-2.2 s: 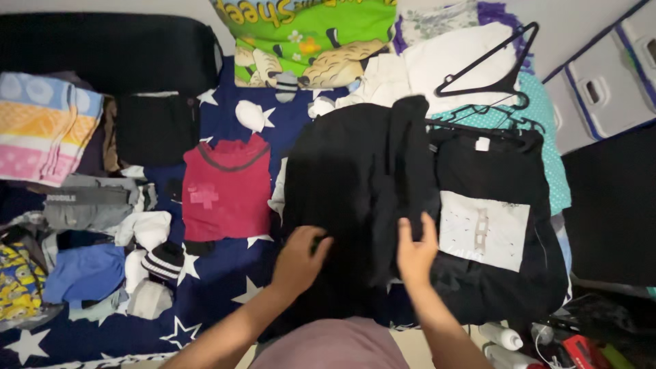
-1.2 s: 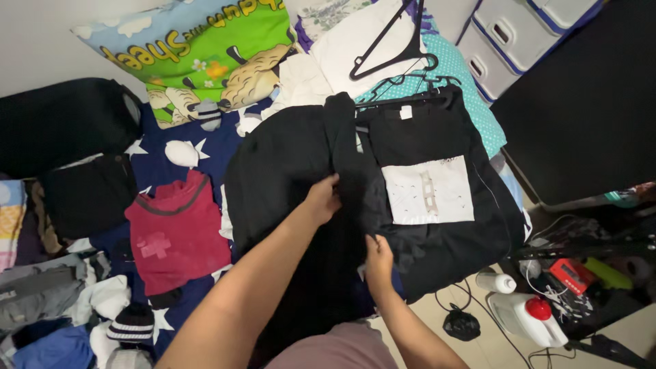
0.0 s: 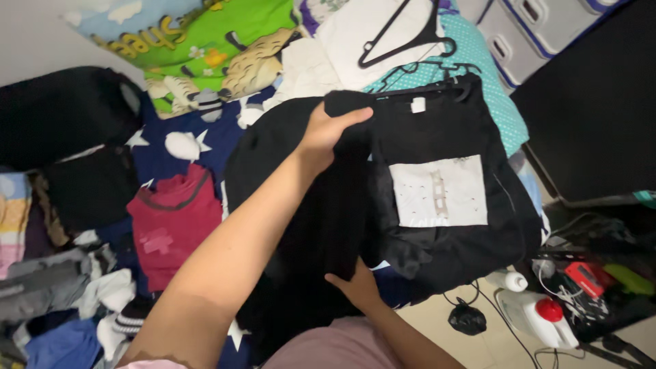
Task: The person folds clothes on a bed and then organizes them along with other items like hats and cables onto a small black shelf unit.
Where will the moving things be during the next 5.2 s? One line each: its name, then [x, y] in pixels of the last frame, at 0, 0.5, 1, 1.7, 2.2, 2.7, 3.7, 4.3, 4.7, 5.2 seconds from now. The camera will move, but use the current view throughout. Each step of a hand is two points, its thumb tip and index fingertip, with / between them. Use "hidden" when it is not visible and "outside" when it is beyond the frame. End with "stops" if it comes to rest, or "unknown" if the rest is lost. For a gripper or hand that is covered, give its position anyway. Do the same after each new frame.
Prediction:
black hoodie with Battles Empire print: [305, 210] [280, 211] [280, 226] [297, 238] [259, 267] [295, 211] [306, 225] [308, 226] [287, 230] [251, 244]
left hand: [367, 114]/[362, 102] [190, 135]/[189, 122] [154, 157]/[132, 155] [348, 116]/[327, 103] [320, 193]/[318, 162] [320, 300]/[316, 280] [346, 336]/[335, 322] [380, 297]/[359, 276] [331, 315]/[324, 306] [286, 325]/[275, 326]
right hand: [328, 276]/[345, 250] [328, 290]/[333, 273] [330, 306]/[335, 292] [347, 295]/[368, 289] [333, 171]/[354, 157] [454, 186]/[436, 177] [502, 98]/[496, 100] [471, 64]/[477, 74] [377, 27]/[362, 27] [112, 105]/[127, 101]

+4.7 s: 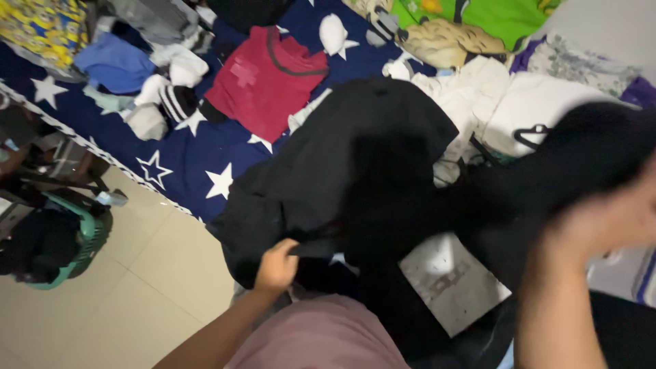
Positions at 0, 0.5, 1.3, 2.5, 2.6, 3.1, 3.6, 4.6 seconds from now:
black hoodie with Battles Empire print: [354, 179] [319, 152] [342, 135] [330, 150] [326, 151] [326, 167] [314, 180] [298, 186]
left hand: [294, 256]/[298, 246] [265, 220]/[259, 211] [282, 205]/[299, 186] [278, 242]/[280, 227] [246, 222]/[242, 209] [207, 213]/[204, 206] [170, 261]/[174, 241] [197, 259]/[210, 258]
right hand: outside/[641, 143] outside [453, 75]/[442, 70] [415, 148]/[438, 151] [413, 156]/[432, 157] [295, 239]/[308, 244] [316, 259]/[293, 248] [259, 285]/[251, 277]

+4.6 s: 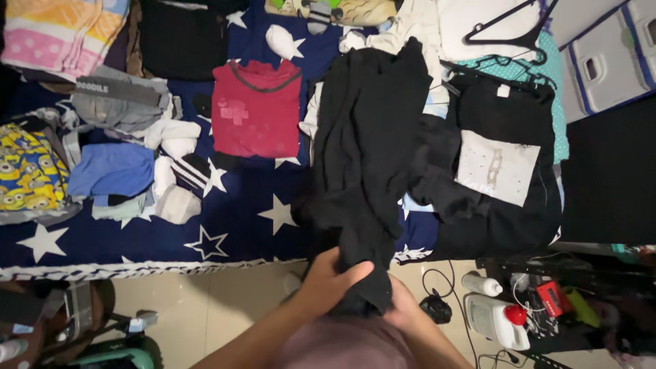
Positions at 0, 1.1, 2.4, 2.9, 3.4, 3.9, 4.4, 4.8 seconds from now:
black hoodie with Battles Empire print: [364, 169] [408, 142] [376, 65] [369, 79] [371, 75] [370, 76] [382, 54] [389, 44]
left hand: [367, 266]/[367, 262] [345, 162]/[353, 144] [331, 74]/[329, 75] [311, 107]/[301, 115] [328, 56]/[324, 71] [324, 61]/[312, 76] [343, 55]/[338, 64] [357, 39]/[355, 51]
right hand: [378, 271]/[366, 271] [477, 183]/[477, 202] [418, 101]/[420, 111] [411, 114]/[409, 123] [413, 79]/[411, 91] [416, 82]/[419, 102] [414, 92]/[402, 108] [432, 80]/[397, 91]

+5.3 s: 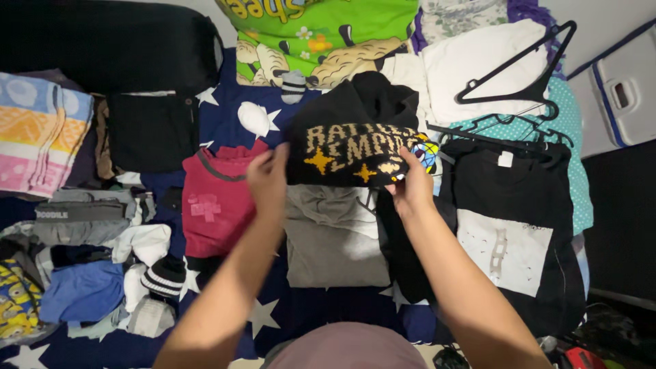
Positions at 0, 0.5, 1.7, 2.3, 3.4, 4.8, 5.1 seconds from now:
black hoodie with Battles Empire print: [357, 133] [360, 125] [333, 84] [337, 86] [360, 169] [341, 209] [339, 209]
black shorts on a hanger: [410, 251] [410, 251] [523, 229] [501, 206] [503, 201] stops
left hand: [282, 147]/[273, 150] [342, 135]/[337, 140] [301, 39]/[301, 32] [295, 41]/[291, 29] [297, 230]/[293, 212] [289, 246]/[282, 247] [291, 251]/[276, 259]
right hand: [403, 149]/[397, 150] [403, 155]/[398, 155] [568, 176]/[555, 185] [557, 182]/[578, 207] [416, 195]/[410, 164] [380, 245]/[384, 236] [376, 247]/[390, 237]

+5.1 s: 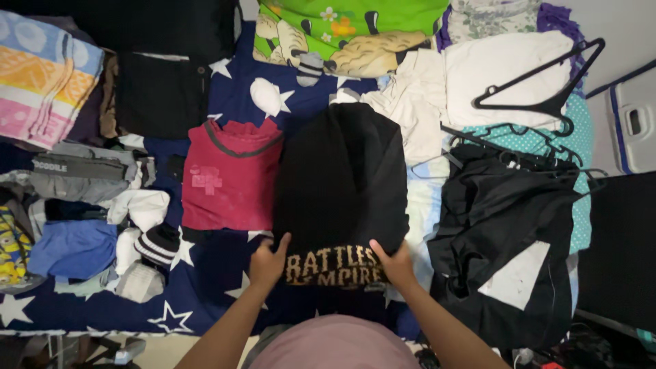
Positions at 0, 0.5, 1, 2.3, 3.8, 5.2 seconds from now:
black hoodie with Battles Empire print: [341, 200] [344, 202] [348, 202] [350, 221] [337, 202] [339, 198]
left hand: [288, 234]/[272, 240] [310, 179]/[292, 165] [293, 220]/[275, 161] [286, 263]/[263, 187] [325, 190]/[311, 158] [362, 202]/[366, 164]
right hand: [373, 242]/[387, 234] [392, 191]/[409, 192] [424, 219]/[441, 186] [428, 218]/[424, 230] [359, 191]/[385, 166] [390, 186]/[403, 185]

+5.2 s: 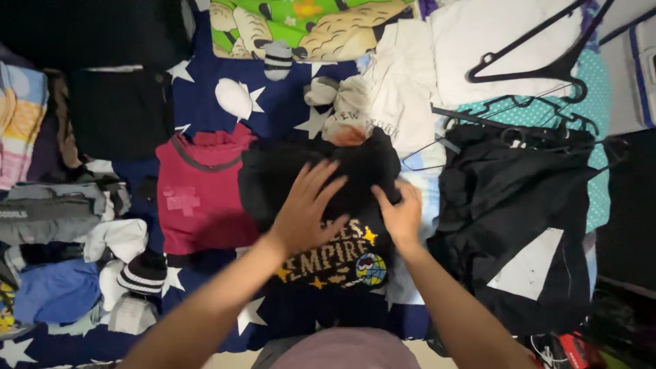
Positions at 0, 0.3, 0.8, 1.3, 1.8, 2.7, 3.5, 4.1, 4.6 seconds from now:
left hand: [343, 219]/[341, 180] [363, 202]/[411, 149] [369, 197]/[388, 154] [325, 196]/[305, 159] [326, 192]/[303, 153] [301, 281]/[285, 252] [271, 178]/[266, 179] [315, 229]/[290, 190] [297, 288]/[269, 261]
right hand: [376, 189]/[390, 185] [385, 200]/[398, 198] [375, 191]/[373, 185] [385, 175]/[416, 160] [363, 184]/[382, 155] [365, 249]/[396, 218] [394, 180]/[394, 183] [343, 194]/[362, 158] [351, 273]/[369, 243]

